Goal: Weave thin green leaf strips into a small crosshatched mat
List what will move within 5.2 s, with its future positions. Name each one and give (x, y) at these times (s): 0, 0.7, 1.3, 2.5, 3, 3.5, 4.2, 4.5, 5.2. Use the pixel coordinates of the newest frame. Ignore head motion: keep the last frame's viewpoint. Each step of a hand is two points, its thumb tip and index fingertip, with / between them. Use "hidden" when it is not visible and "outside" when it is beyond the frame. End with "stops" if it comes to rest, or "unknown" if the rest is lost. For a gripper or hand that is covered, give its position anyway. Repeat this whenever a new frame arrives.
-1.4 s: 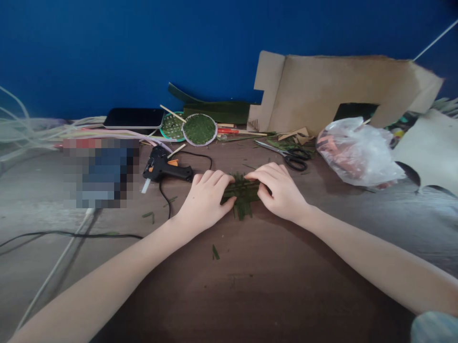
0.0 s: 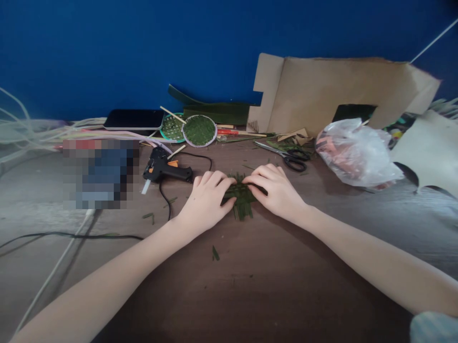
woven green leaf mat: (240, 194) (244, 193) (243, 200) (245, 207) (242, 208) stops
thin green leaf strip: hidden hidden hidden (241, 140) (236, 139) (225, 163) (230, 186) (233, 188) (243, 176)
left hand: (231, 197)/(234, 184) (244, 212)/(244, 206) (235, 213)/(246, 213) (240, 215)/(242, 209) (233, 201)/(234, 199) (217, 165)/(217, 178) (221, 184)/(217, 192) (222, 185)/(216, 192) (223, 198)/(228, 200)
right hand: (250, 185)/(245, 186) (273, 164)/(267, 161) (266, 163)/(264, 163) (239, 138)/(237, 139) (234, 137)/(234, 141) (230, 165)/(226, 159) (239, 186)/(237, 187) (248, 189)/(246, 191) (258, 179)/(258, 181)

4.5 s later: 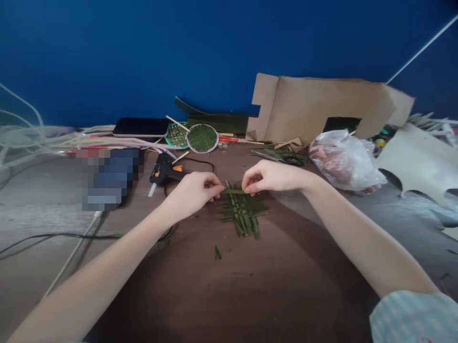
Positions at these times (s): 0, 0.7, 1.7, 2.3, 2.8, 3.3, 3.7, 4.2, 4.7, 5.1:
thin green leaf strip: (235, 191) (243, 180) (243, 182) (241, 189) (241, 194) (242, 195) (243, 194) hidden hidden hidden
left hand: (225, 188)/(219, 194) (226, 200)/(230, 202) (231, 205)/(225, 189) (230, 205)/(226, 190) (231, 205)/(223, 195) (231, 205)/(225, 194) (231, 208)/(233, 202) (235, 209)/(243, 203) (230, 200)/(237, 201) (225, 200)/(236, 201)
right hand: (248, 192)/(246, 194) (258, 183)/(257, 185) (259, 187)/(260, 188) (254, 193)/(255, 192) (253, 197)/(255, 195) (255, 199)/(256, 197) (254, 199)/(256, 196) (241, 189)/(243, 183) (239, 165)/(239, 178) (244, 197)/(241, 191)

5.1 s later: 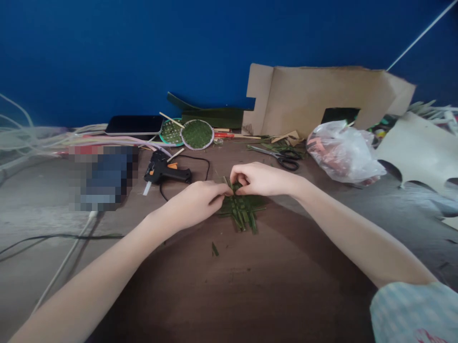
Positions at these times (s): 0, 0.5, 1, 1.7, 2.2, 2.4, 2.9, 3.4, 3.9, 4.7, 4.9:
left hand: (219, 196)/(232, 197) (215, 199)/(232, 199) (216, 198)/(231, 198) (216, 198)/(232, 199) (217, 199)/(232, 197) (217, 199)/(228, 193) (219, 200)/(230, 193) (219, 199)/(232, 192) (224, 203)/(234, 198) (227, 210)/(231, 196) (227, 210)/(232, 194)
right hand: (240, 193)/(236, 187) (239, 196)/(232, 182) (240, 196)/(235, 181) (242, 191)/(236, 182) (242, 189)/(236, 186) (240, 189)/(235, 184) (241, 185)/(234, 184) (244, 190)/(235, 177) (250, 193)/(246, 190) (250, 189)/(247, 186) (248, 190)/(250, 190)

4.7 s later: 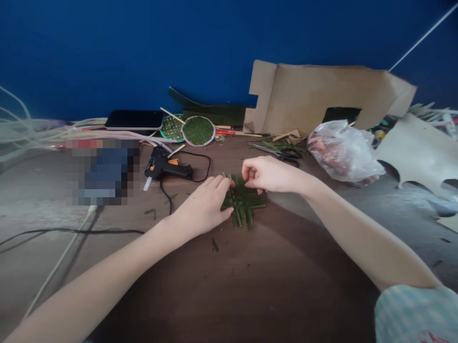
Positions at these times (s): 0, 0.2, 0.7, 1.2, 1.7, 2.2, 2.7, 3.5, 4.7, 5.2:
left hand: (227, 207)/(232, 192) (227, 206)/(233, 191) (228, 207)/(233, 192) (229, 206)/(235, 192) (231, 206)/(238, 194) (231, 207)/(241, 193) (229, 206)/(236, 192) (229, 207)/(235, 192) (228, 206)/(239, 189) (230, 207)/(243, 167)
right hand: (251, 186)/(248, 183) (249, 187)/(251, 187) (252, 193)/(258, 194) (251, 193)/(259, 190) (251, 190)/(260, 190) (234, 180)/(242, 187) (242, 188)/(239, 173) (244, 181)/(246, 180) (240, 174)/(245, 172) (249, 194)/(261, 191)

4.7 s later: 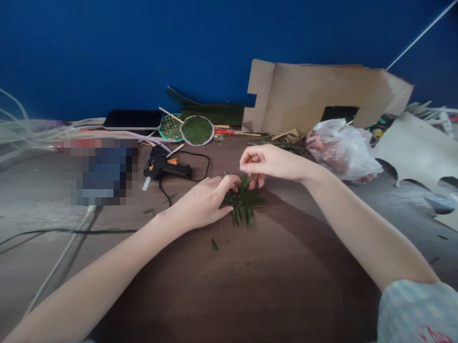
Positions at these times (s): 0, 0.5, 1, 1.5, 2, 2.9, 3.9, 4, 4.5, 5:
left hand: (228, 205)/(238, 188) (229, 206)/(242, 166) (229, 206)/(242, 190) (232, 206)/(245, 191) stops
right hand: (239, 173)/(244, 171) (248, 193)/(260, 190) (249, 191)/(261, 191) (236, 179)/(247, 186) (250, 187)/(244, 178) (249, 186)/(247, 180) (250, 178)/(245, 178) (247, 180)/(246, 178) (251, 185)/(253, 183) (250, 196)/(252, 190)

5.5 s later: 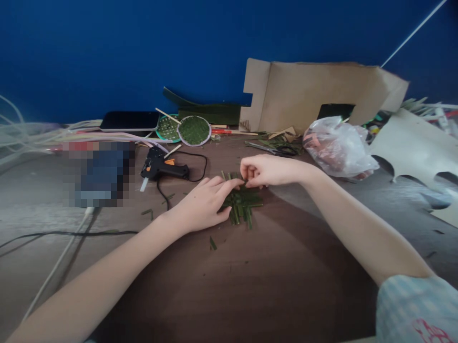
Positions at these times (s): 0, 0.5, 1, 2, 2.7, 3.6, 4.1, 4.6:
left hand: (228, 204)/(240, 185) (230, 206)/(240, 197) (231, 207)/(242, 196) (230, 209)/(241, 197) (229, 210)/(241, 197) (229, 210)/(240, 198) (227, 210)/(244, 195) (229, 212)/(247, 201)
right hand: (249, 187)/(247, 180) (247, 178)/(243, 174) (247, 179)/(240, 178) (246, 180)/(240, 179) (244, 181)/(240, 180) stops

